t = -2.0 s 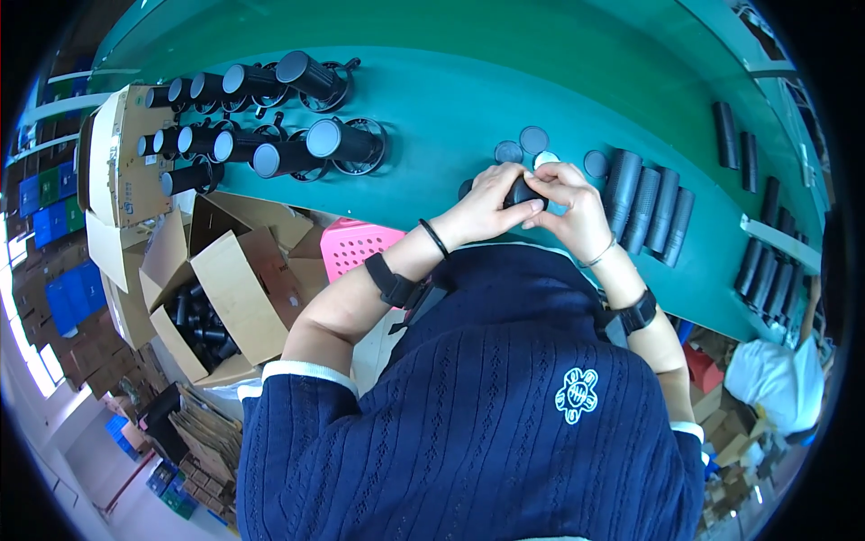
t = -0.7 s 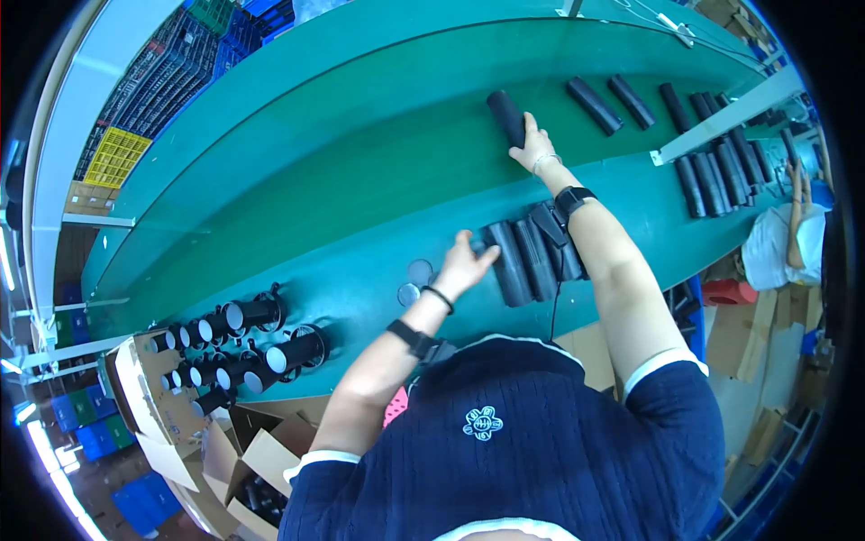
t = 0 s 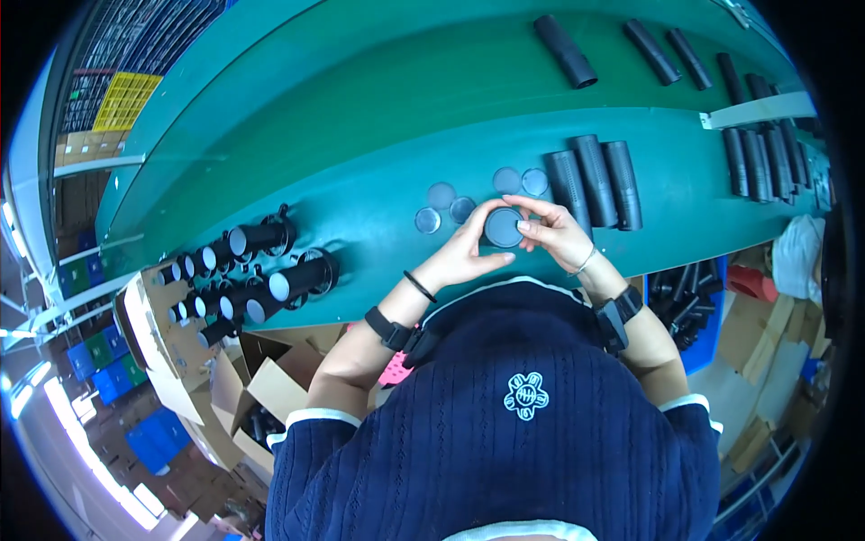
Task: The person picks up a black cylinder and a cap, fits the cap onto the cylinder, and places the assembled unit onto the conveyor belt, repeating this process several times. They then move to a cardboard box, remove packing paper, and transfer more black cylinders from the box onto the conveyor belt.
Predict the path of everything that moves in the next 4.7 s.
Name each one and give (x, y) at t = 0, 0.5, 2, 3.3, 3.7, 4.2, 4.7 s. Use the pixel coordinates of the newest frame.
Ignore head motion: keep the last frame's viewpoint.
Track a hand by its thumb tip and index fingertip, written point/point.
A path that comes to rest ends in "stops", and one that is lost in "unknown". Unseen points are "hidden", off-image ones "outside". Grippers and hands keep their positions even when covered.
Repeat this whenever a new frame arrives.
black cylinder: (504, 227) (473, 234) (576, 33) stops
black cylinder: (568, 189) (568, 189) (506, 221) (407, 299) (427, 61) (475, 60) (475, 60)
black cylinder: (595, 180) (595, 180) (595, 180) (595, 180) (595, 180) (590, 163) (503, 262)
left hand: (512, 257)/(508, 205) (466, 220)/(477, 198) (511, 223)/(498, 192) (389, 240)/(439, 244) (377, 238)/(392, 223) (427, 212)/(439, 204) (508, 282)/(509, 230)
right hand: (523, 219)/(507, 201) (502, 216)/(489, 199) (527, 249)/(538, 196) (491, 295)/(471, 237) (438, 99)/(448, 65) (580, 189)/(596, 142) (528, 249)/(514, 227)

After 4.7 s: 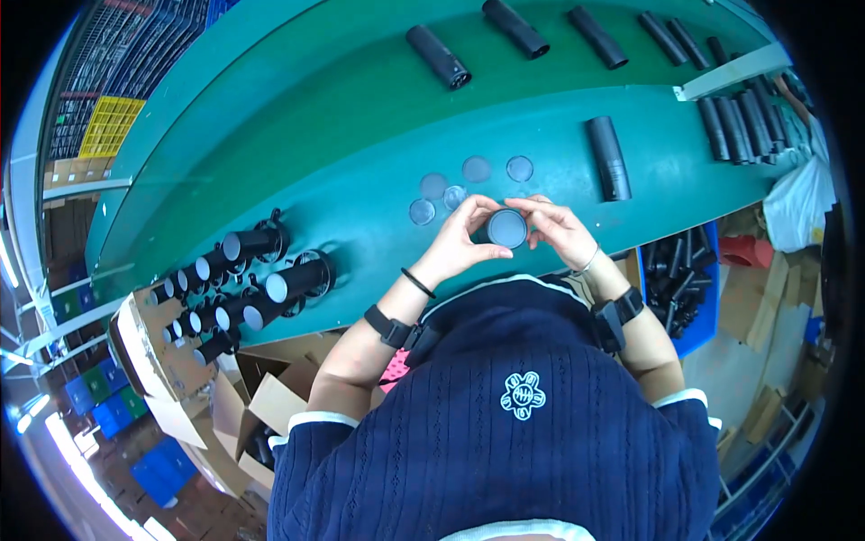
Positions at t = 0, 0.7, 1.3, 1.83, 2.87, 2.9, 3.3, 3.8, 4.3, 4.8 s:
black cylinder: (506, 229) (496, 234) (455, 166) (342, 117) (398, 82) stops
black cylinder: (608, 158) (608, 158) (608, 158) (586, 153) (500, 236) (498, 233) (437, 192) (324, 99) (367, 96) (367, 96)
left hand: (511, 257)/(506, 205) (501, 242)/(498, 208) (448, 164)/(443, 149) (358, 112)/(323, 114) (512, 242)/(507, 215) (511, 239)/(505, 214) (377, 175)/(404, 164) (366, 275)/(372, 269) (477, 251)/(484, 250) (575, 313)/(575, 317)
right hand: (527, 222)/(510, 203) (507, 224)/(493, 211) (477, 223)/(473, 155) (589, 165)/(600, 141) (514, 226)/(496, 210) (510, 226)/(494, 211) (468, 234)/(452, 166) (333, 135)/(322, 104) (580, 307)/(578, 303) (550, 391)/(551, 387)

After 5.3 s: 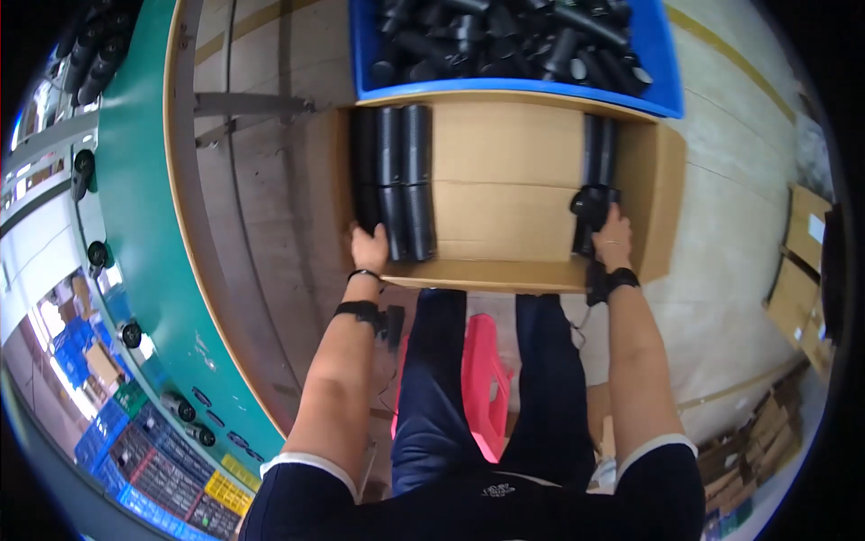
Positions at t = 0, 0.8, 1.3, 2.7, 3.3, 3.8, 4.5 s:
black cylinder: (368, 214) (418, 227) (414, 270) (219, 412) (220, 500) (224, 512) (210, 518)
black cylinder: (393, 222) (442, 223) (452, 247) (213, 355) (196, 384) stops
black cylinder: (420, 222) (462, 221) (469, 212) (188, 344) (171, 358) stops
black cylinder: (591, 210) (480, 223) (476, 252) (163, 316) (147, 315) stops
left hand: (384, 225)/(360, 222) (430, 217)/(428, 211) (423, 278)/(448, 257) (201, 403)/(217, 378) (259, 480)/(238, 452) (244, 489)/(239, 465) (220, 525)/(195, 505)
right hand: (599, 238)/(615, 209) (488, 221)/(498, 206) (494, 274)/(493, 226) (176, 303)/(156, 259) (218, 471)/(224, 459) (230, 480)/(238, 472) (252, 464)/(225, 449)

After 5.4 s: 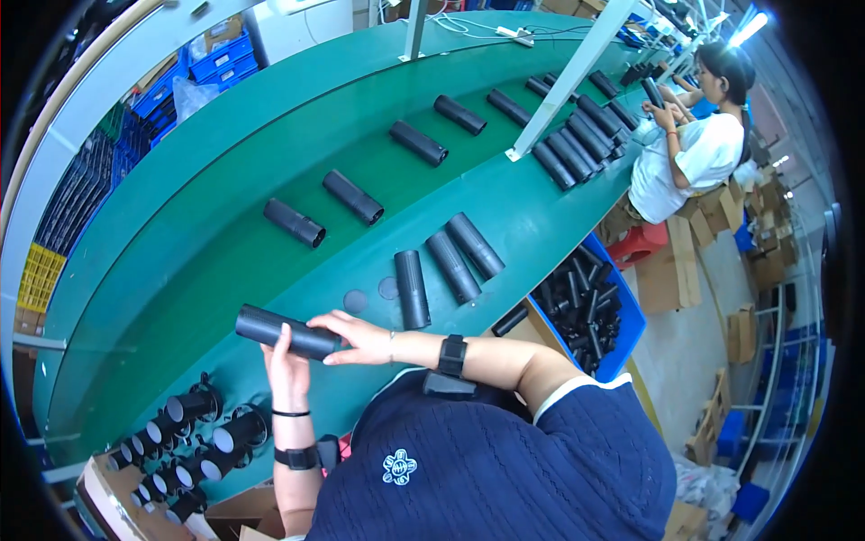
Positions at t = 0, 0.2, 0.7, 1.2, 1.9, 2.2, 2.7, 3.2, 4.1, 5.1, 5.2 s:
black cylinder: (288, 333) (242, 297) (228, 269) (266, 246) stops
black cylinder: (412, 288) (412, 288) (414, 288) (346, 340) (342, 372) (327, 371) (328, 383) (321, 388) (314, 362) (217, 287) (217, 287)
black cylinder: (453, 266) (453, 266) (453, 266) (453, 266) (453, 266) (453, 266) (453, 266) (453, 266) (453, 266) (410, 281) (367, 310)
left hand: (283, 327)/(265, 314) (248, 295)/(233, 289) (231, 267)/(201, 270) (347, 331)/(330, 310) (361, 376)/(338, 348) (352, 371)/(318, 347) (359, 386)/(331, 361) (353, 393)/(322, 362) (290, 356)/(298, 339) (259, 285)/(239, 275) (316, 315)/(301, 292)
right hand: (333, 361)/(316, 325) (382, 324)/(375, 311) (409, 312)/(415, 260) (361, 345)/(350, 305) (357, 357)/(341, 349) (342, 352)/(326, 342) (358, 380)/(325, 361) (343, 372)/(323, 363) (356, 373)/(325, 338) (411, 302)/(414, 254) (381, 331)/(371, 278)

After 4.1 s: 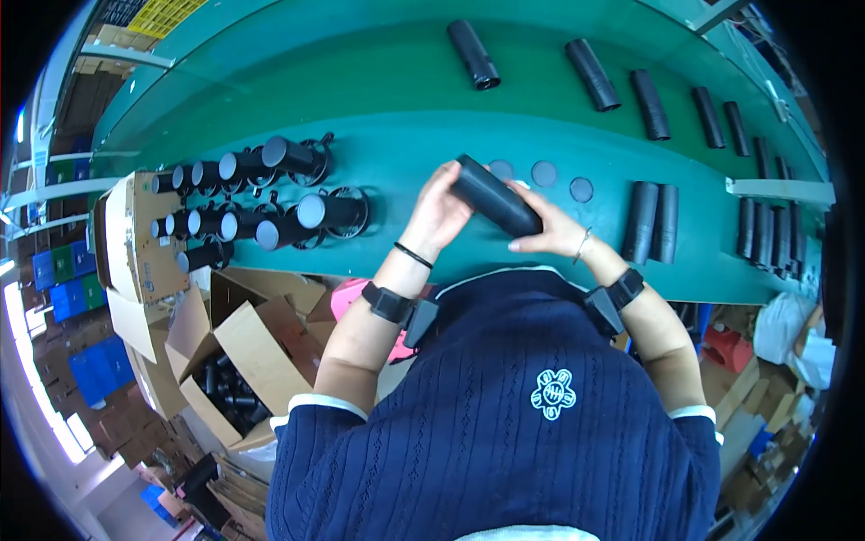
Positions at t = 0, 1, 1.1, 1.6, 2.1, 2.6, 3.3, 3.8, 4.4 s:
black cylinder: (496, 197) (437, 54) stops
black cylinder: (641, 222) (615, 201) (572, 192) (522, 236) (508, 243) (505, 249) (530, 243) (431, 110) (404, 67)
black cylinder: (665, 223) (665, 223) (665, 223) (665, 223) (665, 223) (665, 223) (665, 223) (665, 223) (620, 197)
left hand: (465, 173)/(479, 163) (462, 88)/(445, 65) (515, 156)/(511, 124) (524, 264)/(525, 212) (506, 244)/(509, 212) (515, 241)/(514, 223) (527, 287)/(550, 248) (435, 96)/(410, 90) (436, 85)/(413, 57)
right hand: (515, 239)/(509, 183) (601, 219)/(630, 183) (567, 221)/(589, 169) (540, 229)/(524, 210) (525, 226)/(519, 219) (518, 226)/(518, 220) (542, 230)/(537, 193) (579, 202)/(580, 178) (609, 223)/(627, 182)

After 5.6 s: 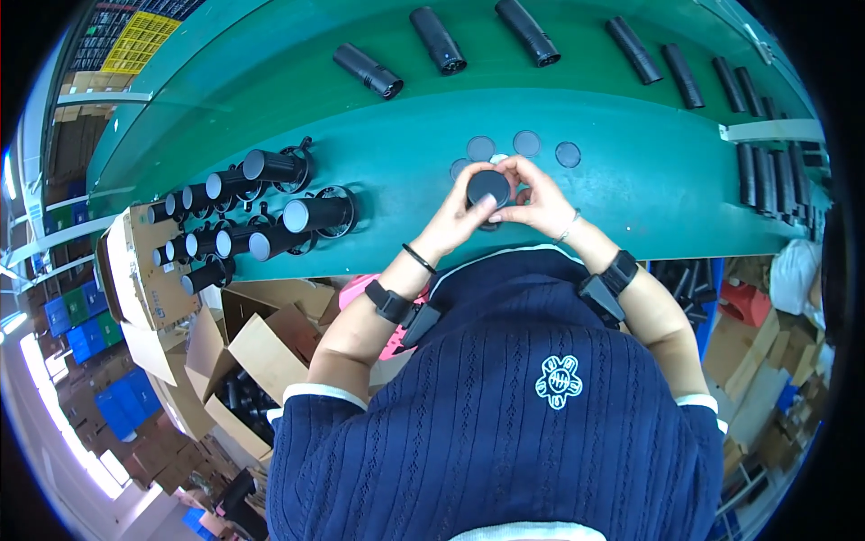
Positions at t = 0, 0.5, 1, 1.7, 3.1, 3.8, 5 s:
black cylinder: (488, 195) (489, 209) (499, 196) (319, 88) (376, 75) stops
bunch of three black cylinders: hidden hidden hidden hidden (627, 256) (627, 256) (653, 302)
left hand: (499, 207)/(486, 167) (504, 226)/(495, 185) (511, 218)/(500, 167) (334, 76)/(289, 81) (561, 289)/(562, 288) (612, 238)/(611, 218) (612, 309)/(615, 266)
right hand: (501, 213)/(495, 172) (510, 221)/(494, 181) (514, 231)/(505, 182) (575, 189)/(573, 183) (537, 380)/(533, 381) (587, 291)/(586, 290) (614, 320)/(632, 294)

